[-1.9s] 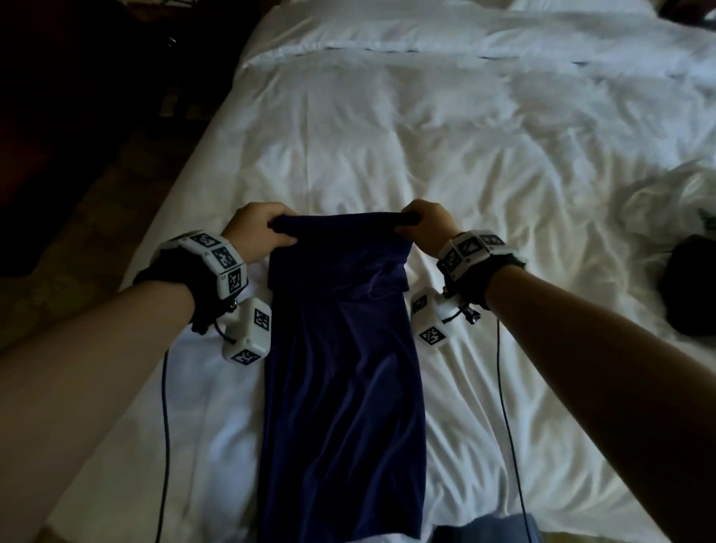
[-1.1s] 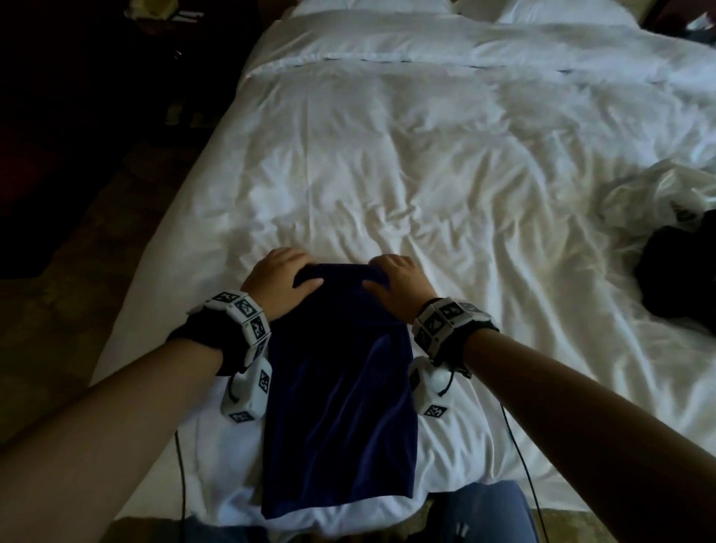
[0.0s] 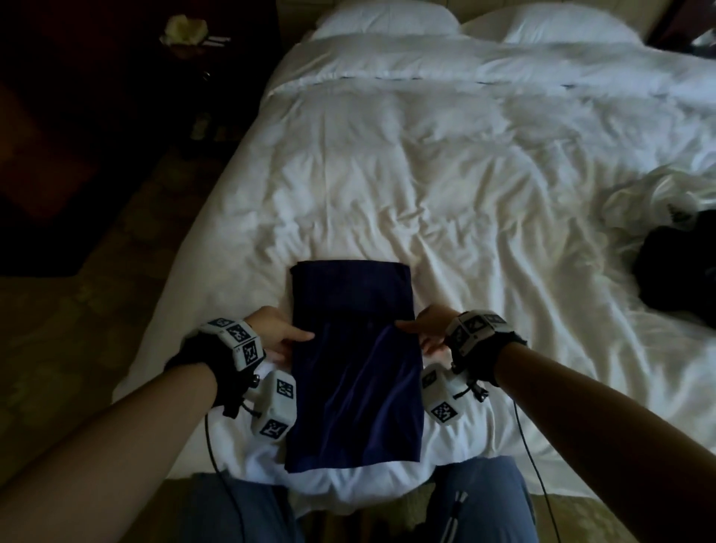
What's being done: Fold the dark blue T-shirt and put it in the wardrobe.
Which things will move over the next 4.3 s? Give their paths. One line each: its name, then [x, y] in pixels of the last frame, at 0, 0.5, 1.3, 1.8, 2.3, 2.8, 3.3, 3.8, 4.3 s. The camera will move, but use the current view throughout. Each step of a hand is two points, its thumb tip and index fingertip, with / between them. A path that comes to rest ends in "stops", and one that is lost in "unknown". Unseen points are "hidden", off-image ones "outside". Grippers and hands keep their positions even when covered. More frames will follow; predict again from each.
dark blue T-shirt: [355, 360] [355, 360] [355, 358] [355, 354] [355, 352] [355, 339] [356, 344] [353, 371] [351, 365]
left hand: [310, 343]/[304, 343] [308, 387]/[306, 378] [293, 422]/[294, 403] [296, 416]/[303, 406] [309, 402]/[312, 401] [312, 393]/[316, 393] [295, 395]/[296, 403] [271, 447]/[275, 449] [299, 315]/[294, 326]
right hand: [397, 325]/[414, 338] [398, 365]/[409, 374] [418, 411]/[422, 404] [424, 395]/[421, 400] [404, 404]/[418, 401] [409, 389]/[421, 386] [456, 404]/[431, 396] [426, 444]/[430, 443] [414, 302]/[422, 315]

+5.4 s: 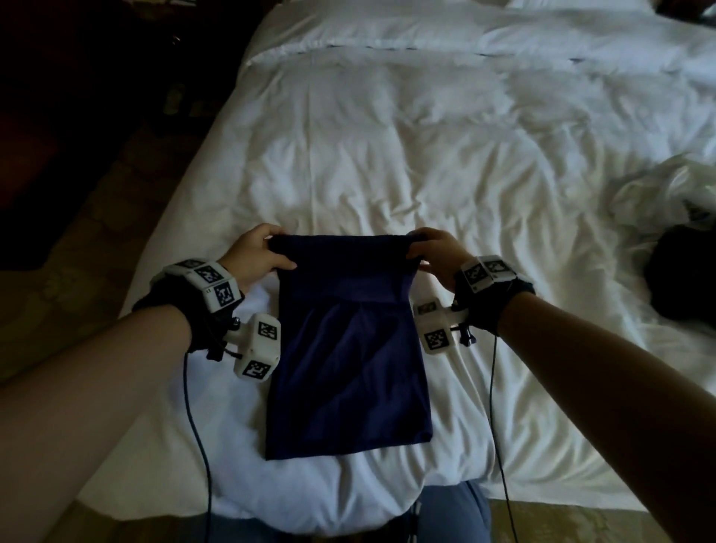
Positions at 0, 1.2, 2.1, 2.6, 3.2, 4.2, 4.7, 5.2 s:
dark blue T-shirt: [348, 345] [347, 377] [351, 319] [357, 340] [347, 346] [343, 354] outside hidden
left hand: [292, 266]/[290, 236] [325, 369]/[320, 297] [311, 303]/[304, 275] [334, 357]/[314, 338] [298, 392]/[313, 309] [234, 325]/[247, 316] outside unknown
right hand: [409, 259]/[403, 244] [375, 371]/[375, 301] [406, 279]/[401, 271] [384, 350]/[391, 314] [396, 385]/[380, 304] [339, 355]/[343, 336] outside unknown

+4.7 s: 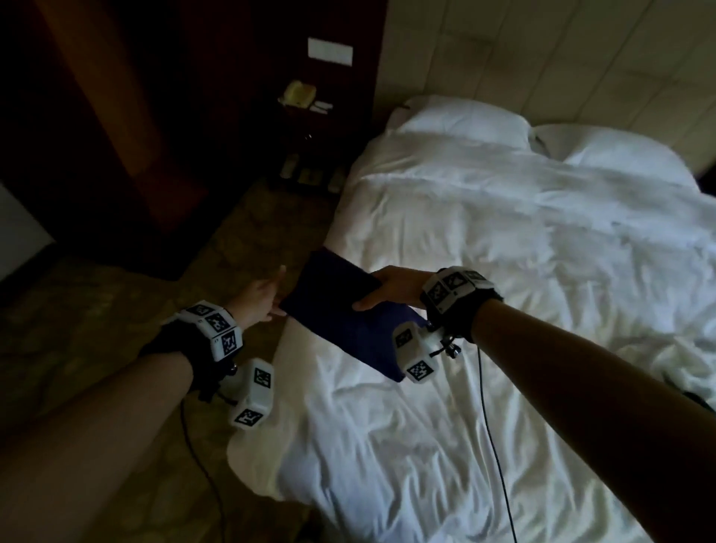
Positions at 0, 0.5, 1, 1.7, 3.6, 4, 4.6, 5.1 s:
dark blue T-shirt: [349, 313] outside hidden hidden hidden hidden hidden hidden
left hand: [283, 266]/[290, 285] outside unknown
right hand: [352, 309]/[351, 300] outside unknown

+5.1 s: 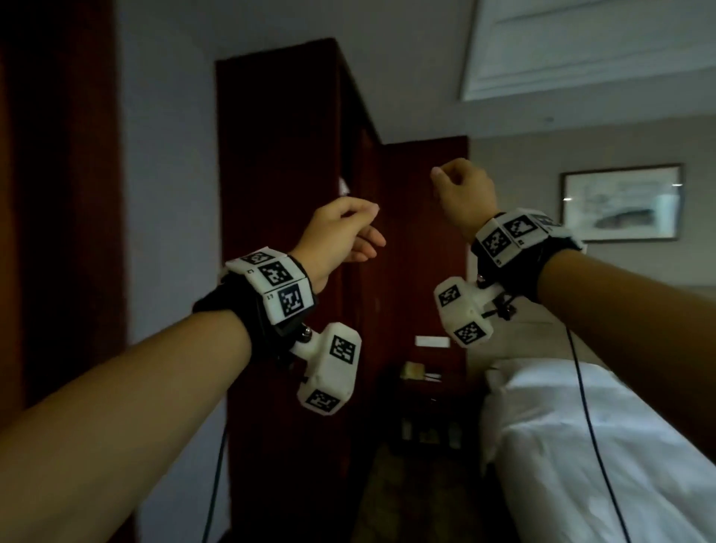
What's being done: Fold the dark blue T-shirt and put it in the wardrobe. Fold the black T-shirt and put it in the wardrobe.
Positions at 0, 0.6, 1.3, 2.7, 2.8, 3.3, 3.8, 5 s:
left hand: [373, 205]/[381, 209] [661, 280]/[662, 283] outside outside outside outside outside outside
right hand: [436, 166]/[432, 175] outside outside outside outside outside outside outside

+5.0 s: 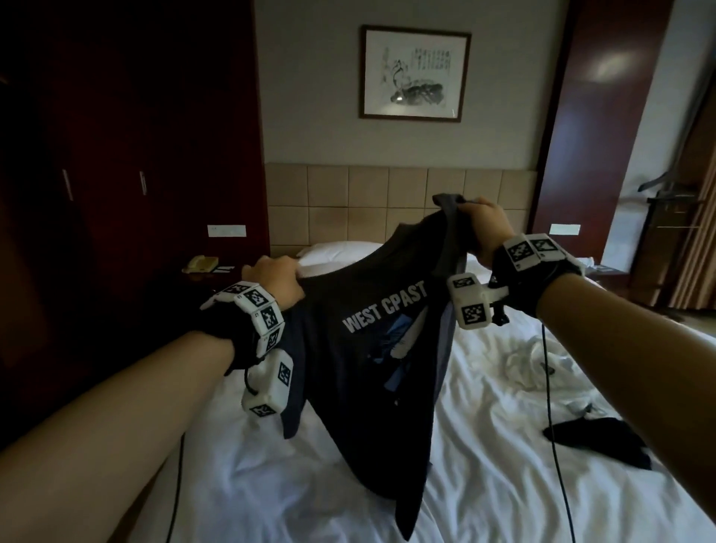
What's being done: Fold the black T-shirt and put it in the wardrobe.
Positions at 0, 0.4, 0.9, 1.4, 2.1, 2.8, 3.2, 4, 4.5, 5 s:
black printed T-shirt: [380, 353] [373, 369] [351, 369] [338, 377] [381, 317] [382, 444] [370, 441] [368, 499] [376, 517] [376, 517]
left hand: [302, 288]/[301, 284] [308, 258]/[308, 255] [324, 262]/[332, 259] [293, 288]/[292, 272] [226, 104]/[233, 105] [313, 286]/[287, 308] [309, 325]/[304, 328] [315, 380]/[313, 382] [295, 369]/[293, 383] [269, 412]/[270, 433]
right hand: [453, 207]/[455, 207] [429, 306]/[425, 299] [360, 369]/[352, 349] [409, 288]/[408, 293] [518, 94]/[510, 78] [440, 293]/[454, 296] [424, 326]/[427, 330] [404, 381]/[407, 387] [398, 372]/[405, 373] [327, 397]/[337, 406]

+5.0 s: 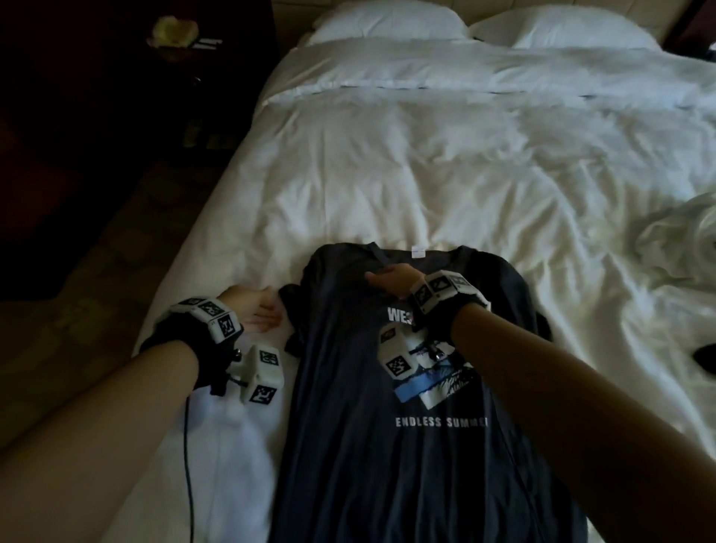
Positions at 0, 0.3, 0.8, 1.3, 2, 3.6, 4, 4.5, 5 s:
black printed T-shirt: [420, 420] [416, 421] [414, 418] [418, 416] [422, 417] [387, 416] [389, 405] [387, 415] [385, 414]
left hand: [275, 290]/[280, 316] [314, 294]/[316, 315] [247, 286]/[249, 282] [265, 334]/[260, 313] [266, 286]/[242, 255] [459, 307]/[411, 280] [436, 314]/[404, 288] [437, 324]/[408, 296] [437, 326]/[408, 296]
right hand: [365, 274]/[377, 283] [356, 279]/[374, 289] [356, 289]/[373, 290] [356, 293]/[374, 289] [409, 284]/[412, 292] [619, 305]/[613, 325] [605, 360]/[611, 365] [582, 300]/[583, 301] [633, 314]/[626, 314]

